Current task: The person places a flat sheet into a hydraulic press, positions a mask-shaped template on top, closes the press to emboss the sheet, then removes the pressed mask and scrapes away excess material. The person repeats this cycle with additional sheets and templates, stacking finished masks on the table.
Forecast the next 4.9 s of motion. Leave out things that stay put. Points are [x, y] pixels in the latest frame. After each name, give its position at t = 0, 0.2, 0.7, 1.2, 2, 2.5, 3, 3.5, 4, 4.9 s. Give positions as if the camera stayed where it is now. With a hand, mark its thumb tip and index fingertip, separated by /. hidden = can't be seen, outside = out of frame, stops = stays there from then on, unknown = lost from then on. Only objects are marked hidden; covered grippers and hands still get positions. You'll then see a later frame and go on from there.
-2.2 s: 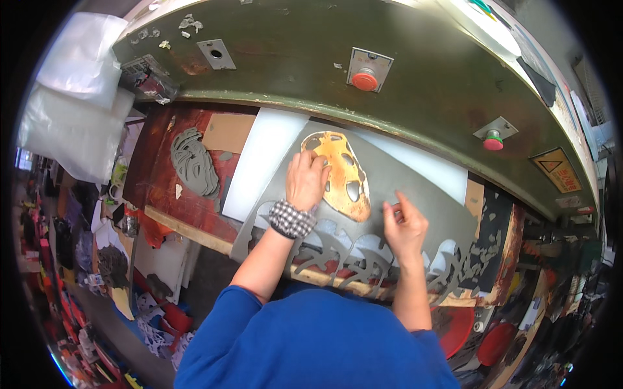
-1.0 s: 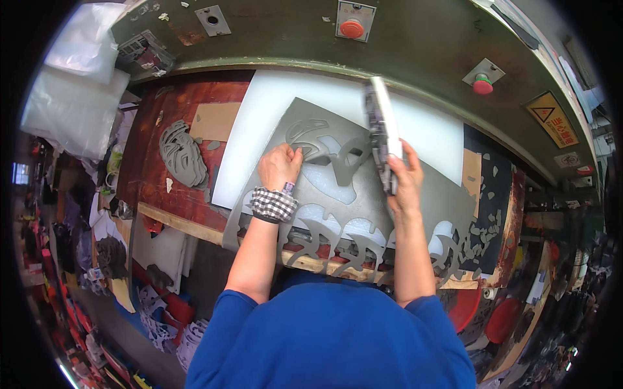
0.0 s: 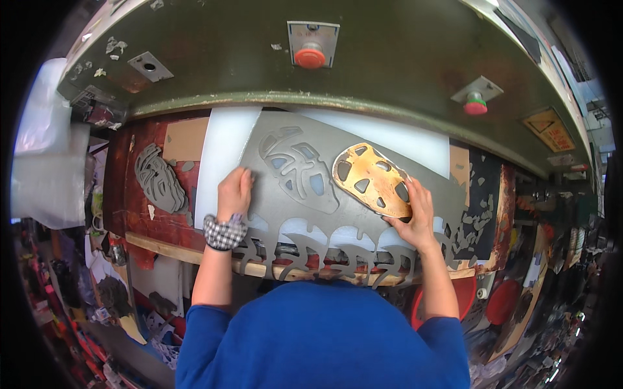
yellow mask-shaped cutting die: [373, 181] [371, 154] hidden hidden [369, 149] [416, 182] [502, 248] [468, 254] [467, 262] [467, 262]
gray mask-shaped cut piece: hidden hidden hidden hidden hidden [401, 194] [368, 214] [367, 207] [207, 46] hidden
red wooden sliding press table with white board: [316, 190] [315, 173] [316, 183] [318, 172] [311, 190] stops
left hand: [246, 170]/[246, 179] [212, 182]/[215, 187] [209, 158]/[212, 164] [215, 130]/[216, 138] [209, 165]/[206, 158] [256, 164]/[251, 163] [308, 221]/[303, 225] [373, 240]/[384, 227] [172, 44]/[188, 50] [286, 171]/[287, 170]
right hand: [387, 216]/[406, 176] [386, 193]/[409, 152] [461, 105]/[500, 113] [417, 149]/[448, 146] [377, 188]/[399, 149] [421, 208]/[428, 175] [498, 260]/[503, 248] [455, 265]/[478, 262] [370, 252]/[378, 239] [336, 239]/[343, 228]

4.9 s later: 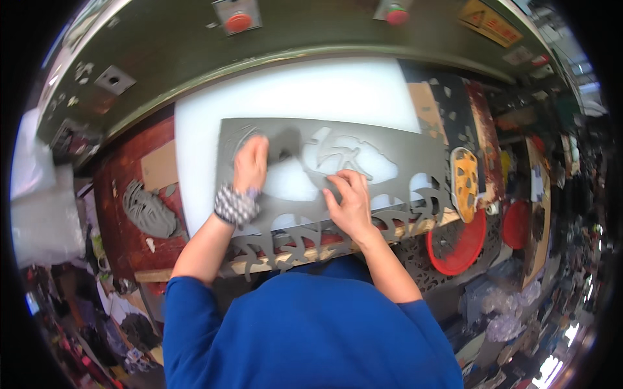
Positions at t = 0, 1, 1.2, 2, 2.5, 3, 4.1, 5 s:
gray sheet with cut-out holes: [326, 193] [326, 193] [326, 193] [328, 181] [323, 206] [233, 326] outside [432, 382]
gray mask-shaped cut piece: [268, 146] [81, 189] [77, 181] [138, 216] [138, 216] hidden hidden hidden
left hand: [261, 141]/[263, 141] [62, 187]/[61, 179] [66, 183]/[61, 176] [216, 244]/[204, 230] [248, 303]/[247, 304] outside outside [420, 352]/[416, 349]
right hand: [327, 191]/[331, 179] [364, 175]/[366, 169] [365, 171]/[368, 166] [450, 185]/[463, 179] [433, 153]/[435, 142] [211, 310]/[199, 290] outside outside

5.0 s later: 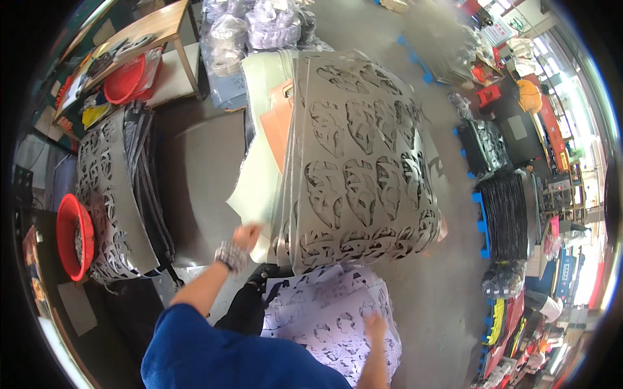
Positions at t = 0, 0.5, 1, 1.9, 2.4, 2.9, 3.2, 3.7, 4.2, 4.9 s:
plain gray sheet: [200, 185] [200, 185] [200, 185] [200, 185] [204, 193] [189, 213] [183, 326] [152, 368] hidden hidden
left hand: [259, 228]/[259, 230] [241, 303]/[242, 301] [205, 316]/[204, 315] [192, 263]/[200, 263] [193, 252]/[199, 255] [183, 280]/[189, 277] [150, 317]/[150, 316] outside unknown
right hand: [361, 318]/[370, 315] [317, 341]/[323, 337] [266, 363]/[273, 358] [238, 387]/[252, 385] [237, 373]/[250, 371] [252, 356]/[261, 353] [294, 342]/[302, 334] [223, 337]/[223, 327] [136, 387]/[125, 383] [78, 365]/[79, 364]

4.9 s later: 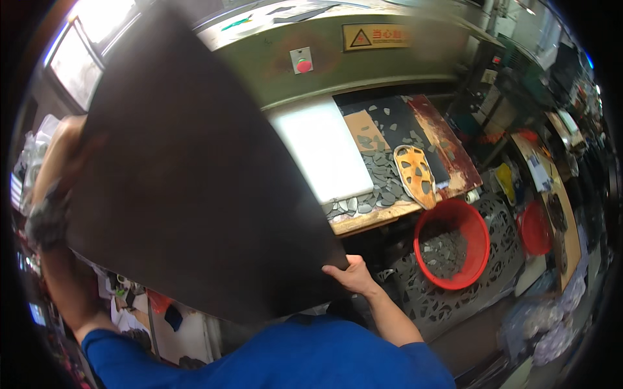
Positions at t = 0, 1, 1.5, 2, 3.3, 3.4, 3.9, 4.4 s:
yellow mask-shaped cutting die: [415, 176] [415, 176] [415, 176] [415, 176] [409, 166] [410, 166] [277, 150] [211, 184]
plain gray sheet: [200, 185] [252, 180] [267, 188] [262, 170] [252, 174] [254, 173] [242, 169] [245, 169]
left hand: [106, 137]/[108, 126] [186, 189]/[181, 186] [209, 255]/[202, 256] [196, 205]/[193, 204] [198, 210]/[198, 210] [197, 211]/[197, 211] [210, 213]/[204, 211] [209, 208]/[204, 205]
right hand: [324, 268]/[323, 264] [363, 141]/[367, 130] [385, 202]/[391, 204] [359, 154]/[369, 150] [434, 167]/[405, 174] [434, 166]/[405, 172] [291, 176]/[301, 155] [223, 214]/[221, 182]

